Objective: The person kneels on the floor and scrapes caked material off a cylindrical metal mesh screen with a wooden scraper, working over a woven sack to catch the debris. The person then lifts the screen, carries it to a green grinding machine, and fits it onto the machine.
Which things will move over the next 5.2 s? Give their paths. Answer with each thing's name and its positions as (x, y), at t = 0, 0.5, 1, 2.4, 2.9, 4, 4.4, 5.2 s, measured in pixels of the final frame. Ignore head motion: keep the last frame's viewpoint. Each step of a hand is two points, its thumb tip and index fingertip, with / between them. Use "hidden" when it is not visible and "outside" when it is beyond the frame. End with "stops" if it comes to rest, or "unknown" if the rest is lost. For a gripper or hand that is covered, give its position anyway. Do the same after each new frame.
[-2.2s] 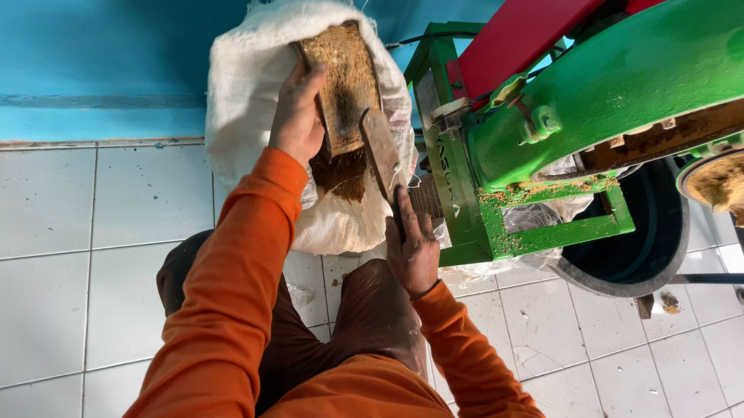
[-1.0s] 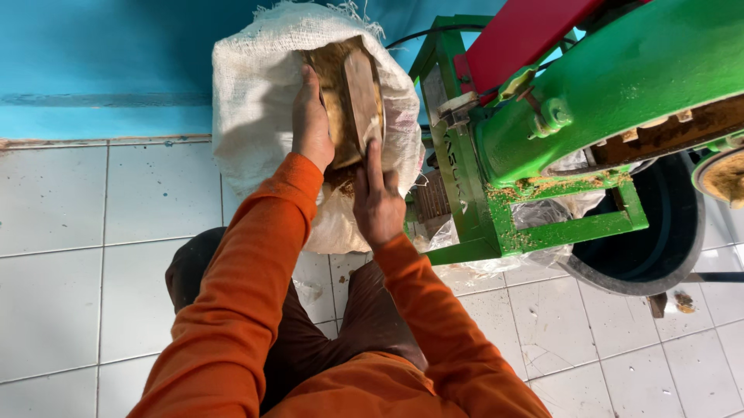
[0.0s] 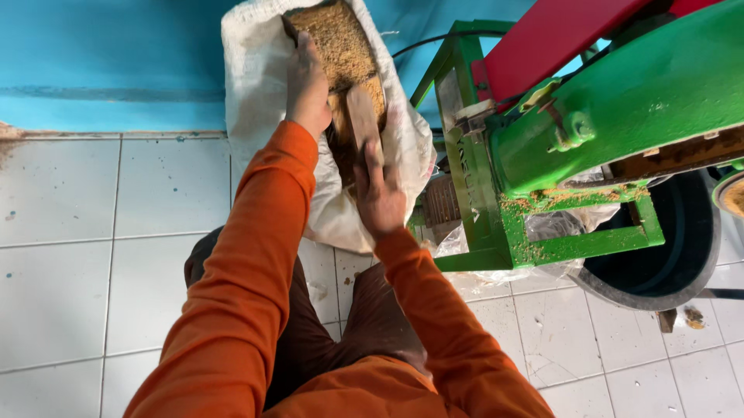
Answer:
cylindrical metal mesh screen: (339, 67) (342, 71) (340, 76) (341, 87) (345, 94) (344, 90) (350, 84) (364, 94)
wooden scraper brush: (366, 137) (358, 153) (358, 172) (381, 177) (378, 186) (367, 179) (378, 140) (385, 163)
left hand: (309, 30)/(304, 24) (299, 27)/(315, 37) (298, 33)/(317, 42) (297, 44)/(312, 53) (301, 49)/(302, 48) (307, 57)/(315, 65) (316, 51)/(328, 40) (331, 54)/(342, 47)
right hand: (357, 170)/(371, 142) (353, 181)/(364, 153) (355, 196)/(363, 166) (372, 204)/(387, 178) (372, 211)/(385, 185) (362, 207)/(373, 180) (370, 178)/(386, 150) (375, 192)/(389, 162)

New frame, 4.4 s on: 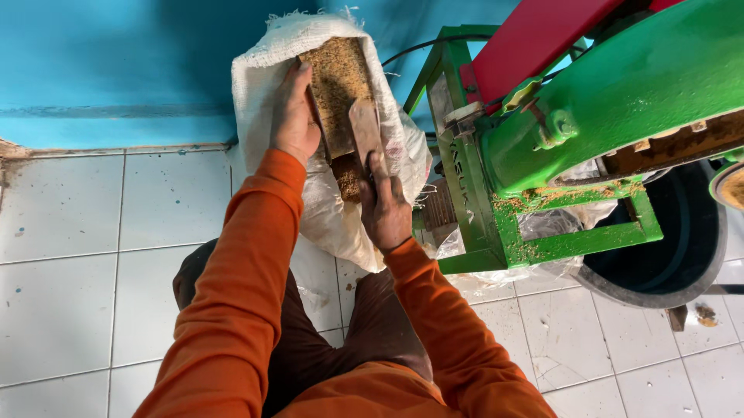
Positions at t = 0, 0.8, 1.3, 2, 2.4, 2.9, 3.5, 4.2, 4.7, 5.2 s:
cylindrical metal mesh screen: (339, 94) (354, 103) (357, 96) (357, 103) stops
wooden scraper brush: (370, 147) (377, 170) (382, 179) (371, 179) (358, 127) (368, 129) (371, 127) (384, 137) (357, 127) (356, 141)
left hand: (304, 64)/(317, 52) (319, 66)/(331, 59) (331, 75)/(330, 68) (327, 78)/(334, 72) (319, 70)/(337, 73) (324, 74)/(334, 76) (326, 79)/(339, 80) (323, 71)/(339, 70) (321, 72)/(338, 72) (323, 73)/(331, 76)
right hand: (363, 185)/(377, 157) (369, 198)/(381, 169) (374, 206)/(387, 178) (367, 206)/(381, 178) (352, 166)/(365, 132) (365, 168)/(381, 135) (367, 168)/(381, 136) (379, 179)/(393, 150) (353, 173)/(367, 142) (352, 183)/(363, 154)

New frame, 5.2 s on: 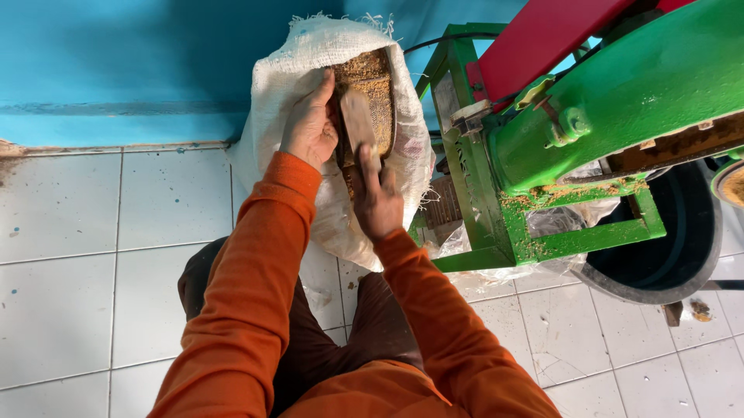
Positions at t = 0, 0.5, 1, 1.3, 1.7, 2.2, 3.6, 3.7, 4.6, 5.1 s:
wooden scraper brush: (362, 139) (365, 142) (369, 124) (383, 193) (390, 116) (386, 155) (367, 129) (357, 129) (383, 163) (377, 166)
left hand: (329, 70)/(336, 74) (331, 69)/(337, 86) (330, 75)/(342, 89) (329, 79)/(338, 104) (327, 72)/(332, 79) (321, 76)/(339, 87) (319, 87)/(329, 92) (317, 87)/(328, 92) (325, 86)/(343, 89) (329, 87)/(343, 91)
right hand: (356, 181)/(369, 152) (360, 185)/(371, 161) (363, 174)/(378, 145) (375, 223)/(391, 195) (380, 161)/(397, 129) (376, 187)/(392, 156) (363, 181)/(367, 155) (358, 183)/(359, 160) (373, 204)/(384, 174) (368, 208)/(379, 177)

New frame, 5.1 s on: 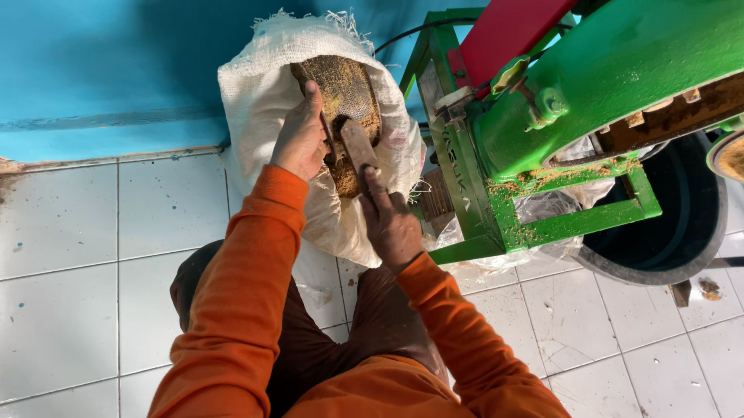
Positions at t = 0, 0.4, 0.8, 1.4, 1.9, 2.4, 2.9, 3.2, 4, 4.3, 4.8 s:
cylindrical metal mesh screen: (343, 104) (343, 105) (340, 108) (346, 95) (334, 68) (332, 99) (336, 104) (336, 99) (344, 92) (344, 100) (344, 102)
wooden scraper brush: (364, 163) (356, 169) (372, 160) (409, 164) (405, 162) (355, 103) (367, 122) (363, 164) (365, 155) (348, 117) (350, 129)
left hand: (309, 86)/(327, 89) (307, 84)/(325, 88) (310, 87)/(334, 88) (332, 114)/(333, 108) (336, 104)/(330, 80) (297, 78)/(322, 72) (305, 82)/(324, 84) (300, 74)/(317, 72) (311, 80)/(320, 85) (308, 89)/(328, 95) (310, 92)/(326, 97)
right hand: (358, 205)/(366, 173) (369, 199)/(375, 167) (370, 198)/(378, 167) (408, 201)/(416, 170) (404, 200)/(413, 168) (354, 151)/(362, 115) (365, 169)/(374, 136) (362, 198)/(369, 166) (361, 188)/(371, 157) (352, 161)/(348, 131) (356, 171)/(361, 139)

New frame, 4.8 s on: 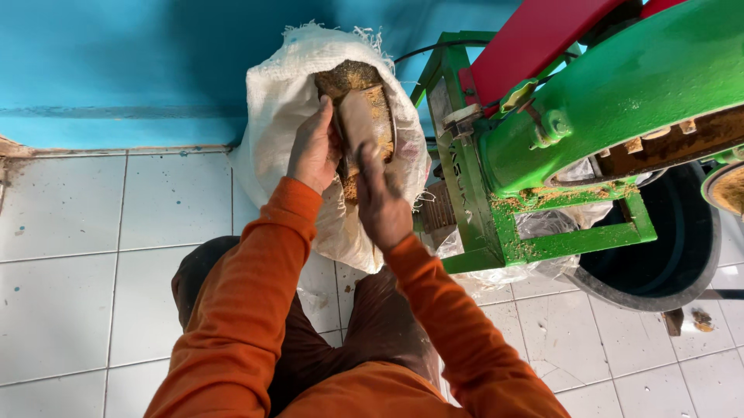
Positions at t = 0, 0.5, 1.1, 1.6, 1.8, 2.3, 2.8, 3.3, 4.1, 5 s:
cylindrical metal mesh screen: (358, 114) (359, 116) (359, 114) (357, 93) (353, 104) (352, 106) (355, 109) (354, 113) (356, 120) (344, 113)
wooden scraper brush: (363, 139) (371, 158) (379, 181) (396, 134) (388, 147) (363, 160) (376, 174) (374, 156) (375, 117) (383, 178)
left hand: (326, 102)/(341, 108) (328, 96)/(341, 112) (328, 90)/(334, 88) (344, 98)/(346, 92) (338, 103)/(339, 98) (331, 103)/(341, 97) (328, 104)/(339, 97) (325, 102)/(344, 97) (323, 93)/(346, 81) (317, 90)/(335, 81)
right hand: (365, 180)/(373, 149) (366, 193)/(382, 161) (374, 215)/(384, 188) (391, 175)/(402, 145) (374, 182)/(386, 153) (364, 195)/(374, 164) (372, 206)/(380, 175) (373, 202)/(380, 172) (371, 161)/(383, 127) (377, 209)/(388, 179)

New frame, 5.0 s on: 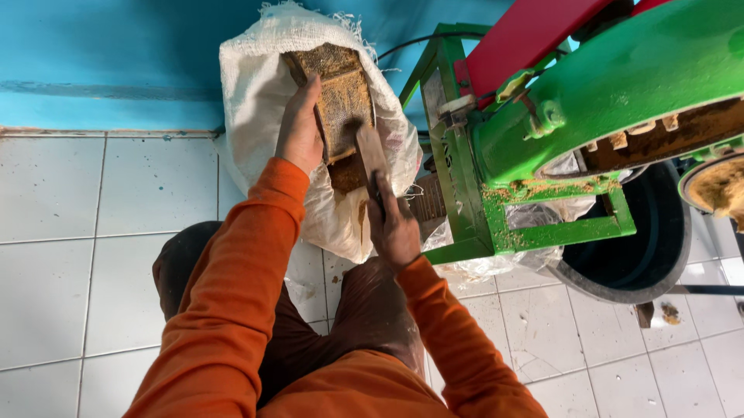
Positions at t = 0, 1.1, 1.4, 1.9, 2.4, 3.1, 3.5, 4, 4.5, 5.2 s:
wooden scraper brush: (375, 167) (336, 104) (361, 171) (348, 148) (361, 146) (346, 155) (375, 146) (360, 131) (356, 114) (368, 143)
left hand: (312, 75)/(329, 67) (296, 77)/(322, 76) (294, 73)/(320, 70) (290, 75)/(314, 82) (291, 63)/(317, 65) (287, 64)/(315, 67) (292, 62)/(318, 61) (294, 66)/(323, 73) (294, 66)/(327, 81) (297, 67)/(331, 69)
right hand: (368, 199)/(381, 168) (337, 157)/(348, 123) (359, 197)/(365, 167) (349, 188)/(353, 156) (357, 193)/(366, 162) (346, 192)/(354, 158) (358, 191)/(366, 158) (362, 174)/(365, 138) (368, 157)/(365, 124) (365, 189)/(372, 156)

